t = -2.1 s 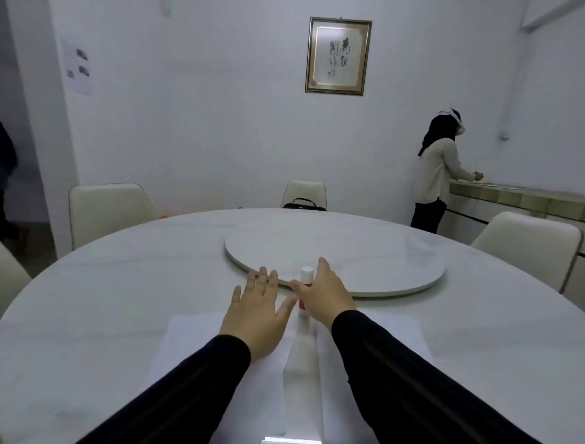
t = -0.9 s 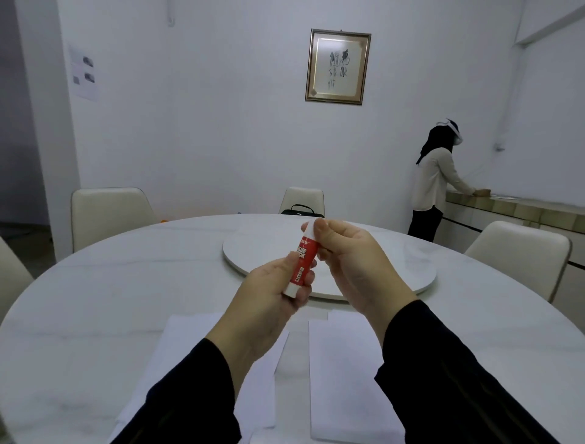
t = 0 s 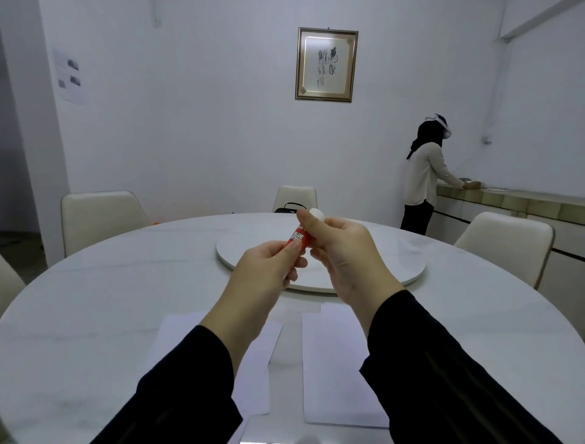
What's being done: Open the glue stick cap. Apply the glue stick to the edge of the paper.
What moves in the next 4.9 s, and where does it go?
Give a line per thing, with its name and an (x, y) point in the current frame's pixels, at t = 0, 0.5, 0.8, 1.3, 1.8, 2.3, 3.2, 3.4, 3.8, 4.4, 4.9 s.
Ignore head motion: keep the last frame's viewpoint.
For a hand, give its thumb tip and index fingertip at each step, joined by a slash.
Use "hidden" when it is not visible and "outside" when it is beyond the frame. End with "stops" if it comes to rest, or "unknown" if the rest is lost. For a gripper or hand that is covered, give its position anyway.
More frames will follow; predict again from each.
red and white glue stick: (297, 243) (292, 246) (289, 243) (286, 264) (267, 262) (261, 263) (281, 251) (293, 248) (304, 243) stops
small white glue cap: (315, 216) (305, 210) (310, 214) (310, 217) (307, 250) (291, 287) hidden hidden hidden hidden (279, 298)
left hand: (297, 235)/(307, 249) (290, 227)/(309, 248) (296, 239)/(294, 247) (286, 251)/(302, 273) (262, 255)/(284, 257) (260, 264)/(266, 257) (287, 251)/(284, 246) (304, 249)/(295, 242) (312, 246)/(310, 242) (321, 239)/(314, 236) (316, 236)/(315, 237)
right hand: (297, 213)/(299, 230) (304, 208)/(296, 218) (292, 210)/(297, 230) (309, 211)/(313, 225) (298, 249)/(302, 244) (289, 287)/(288, 280) (271, 281)/(284, 279) (289, 270)/(299, 270) (310, 262)/(294, 273) (309, 264)/(298, 281) (298, 270)/(294, 279)

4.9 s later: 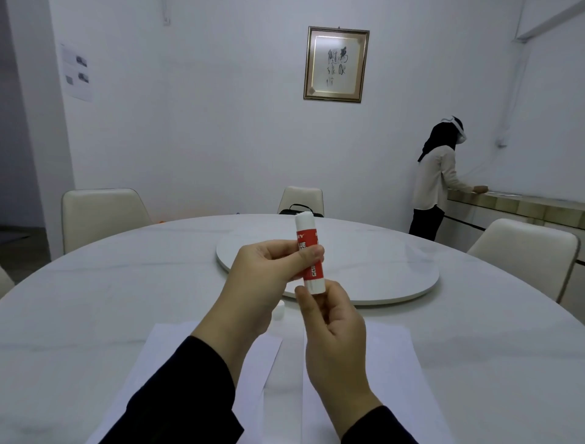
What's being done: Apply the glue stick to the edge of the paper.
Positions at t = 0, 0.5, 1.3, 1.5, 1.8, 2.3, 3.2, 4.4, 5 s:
red and white glue stick: (310, 253) (318, 254) (330, 274) (355, 276) (355, 275) (360, 278) (349, 304) (297, 293) (273, 316)
white paper sheet: (183, 348) (183, 348) (183, 348) (183, 348) (204, 400) (204, 387) (294, 369) (284, 382) (290, 379)
left hand: (321, 247)/(320, 247) (328, 251)/(327, 247) (295, 279)/(285, 277) (228, 328)/(189, 312) (223, 357)/(182, 333) (180, 338)/(180, 318) (299, 300)/(308, 303) (269, 388)/(276, 336) (267, 389)/(270, 335)
right hand: (300, 285)/(294, 294) (335, 278)/(298, 297) (332, 283)/(305, 294) (359, 282)/(329, 291) (360, 283)/(331, 294) (364, 283)/(336, 294) (363, 293)/(339, 301) (288, 292)/(291, 294) (266, 314)/(268, 311)

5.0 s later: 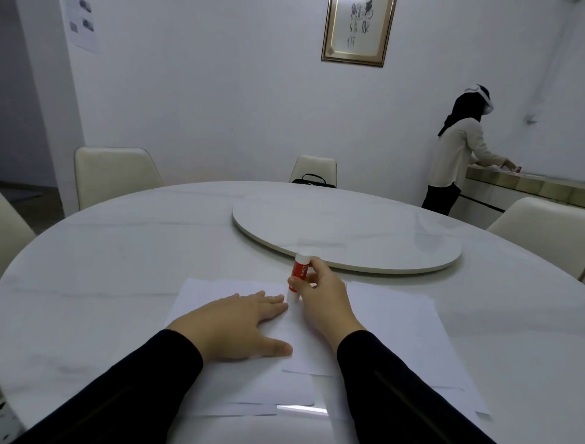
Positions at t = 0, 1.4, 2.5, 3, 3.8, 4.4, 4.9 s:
red and white glue stick: (298, 276) (319, 275) (300, 281) (302, 314) (345, 258) (311, 278) (380, 286)
left hand: (293, 345)/(294, 295) (272, 300)/(294, 288) (267, 297)/(305, 294) (287, 303)/(305, 297) (300, 321)/(299, 290) stops
right hand: (291, 275)/(294, 272) (314, 268)/(317, 263) (292, 283)/(293, 277) (291, 316)/(287, 304) (333, 253)/(340, 250) (310, 282)/(309, 278) (377, 284)/(380, 281)

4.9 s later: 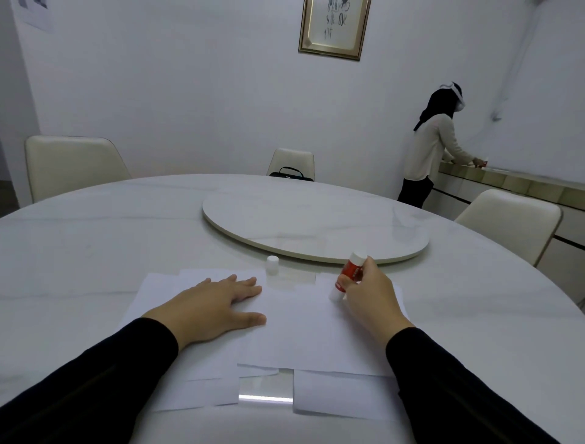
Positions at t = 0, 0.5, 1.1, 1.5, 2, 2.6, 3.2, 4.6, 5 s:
red and white glue stick: (348, 276) (384, 278) (399, 281) (388, 283) (390, 291) (431, 363) (450, 313) (323, 277) (340, 304)
white paper sheet: (313, 330) (313, 330) (336, 330) (346, 328) (343, 332) (339, 333) (298, 352) (295, 357) (292, 356)
left hand: (266, 316)/(267, 282) (267, 318)/(266, 281) (366, 339)/(363, 300) (368, 335)/(364, 298) (364, 335)/(362, 298) (364, 336)/(362, 299) (324, 320)/(332, 305) (315, 328)/(309, 288) (315, 327)/(309, 289)
right hand: (345, 274)/(347, 271) (378, 277)/(381, 269) (392, 274)/(397, 273) (377, 287)/(383, 281) (381, 293)/(384, 285) (409, 369)/(413, 360) (447, 313)/(433, 303) (316, 280)/(319, 277) (331, 310)/(334, 306)

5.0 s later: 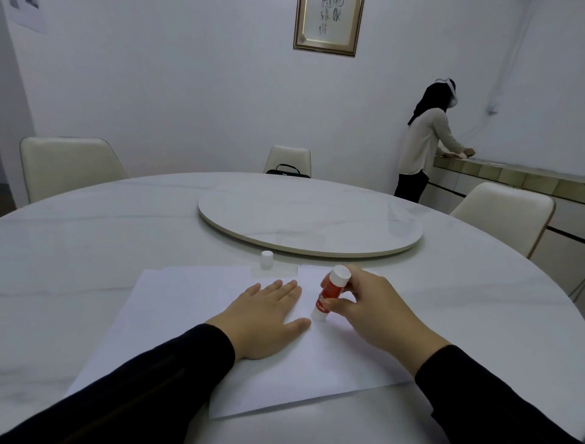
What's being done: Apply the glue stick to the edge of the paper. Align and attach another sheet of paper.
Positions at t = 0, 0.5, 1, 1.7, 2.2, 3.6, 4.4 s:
red and white glue stick: (329, 294) (359, 354) (416, 279) (315, 247) (287, 237) (285, 242) (285, 242)
white paper sheet: (285, 346) (285, 346) (293, 337) (271, 321) (269, 318) (268, 327) (276, 353)
white paper sheet: hidden hidden hidden hidden hidden (364, 317) (347, 199)
left hand: (307, 318)/(302, 281) (306, 318)/(302, 282) (307, 317)/(301, 281) (303, 315)/(288, 277) (305, 313)/(287, 277) (262, 290)/(252, 273) (309, 212)/(321, 225)
right hand: (322, 301)/(325, 296) (346, 359)/(344, 346) (406, 315)/(411, 282) (311, 247)/(311, 246) (285, 243)/(288, 235) (366, 306)/(367, 275) (375, 200)/(381, 205)

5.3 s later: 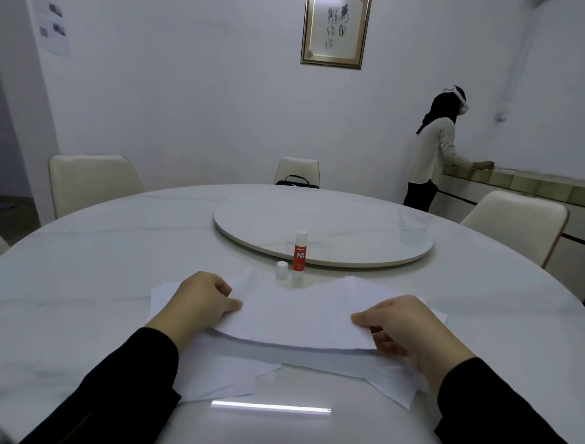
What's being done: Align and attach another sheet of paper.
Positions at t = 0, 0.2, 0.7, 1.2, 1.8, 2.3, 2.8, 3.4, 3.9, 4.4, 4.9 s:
white paper sheet: (297, 316) (295, 323) (297, 326) (297, 326) (300, 329) (301, 329) (301, 329) (300, 331) (304, 326) (307, 340) (285, 337)
stack of white paper: (393, 343) (393, 343) (393, 343) (393, 343) (393, 343) (393, 343) (393, 343) (393, 343) (417, 351) (417, 352) (413, 350)
left hand: (239, 302)/(230, 300) (238, 313)/(227, 306) (247, 306)/(235, 305) (245, 310)/(234, 296) (298, 317)/(295, 286) (296, 319)/(287, 283) (296, 320)/(279, 282) (294, 324)/(277, 284) (271, 304)/(264, 280) (261, 295)/(271, 278) (280, 315)/(281, 292)
right hand: (352, 324)/(360, 324) (351, 332)/(362, 332) (357, 343)/(365, 334) (356, 341)/(366, 334) (307, 322)/(320, 290) (312, 319)/(338, 288) (301, 334)/(325, 296) (310, 335)/(317, 294) (311, 335)/(324, 301) (330, 321)/(338, 296) (361, 312)/(356, 297)

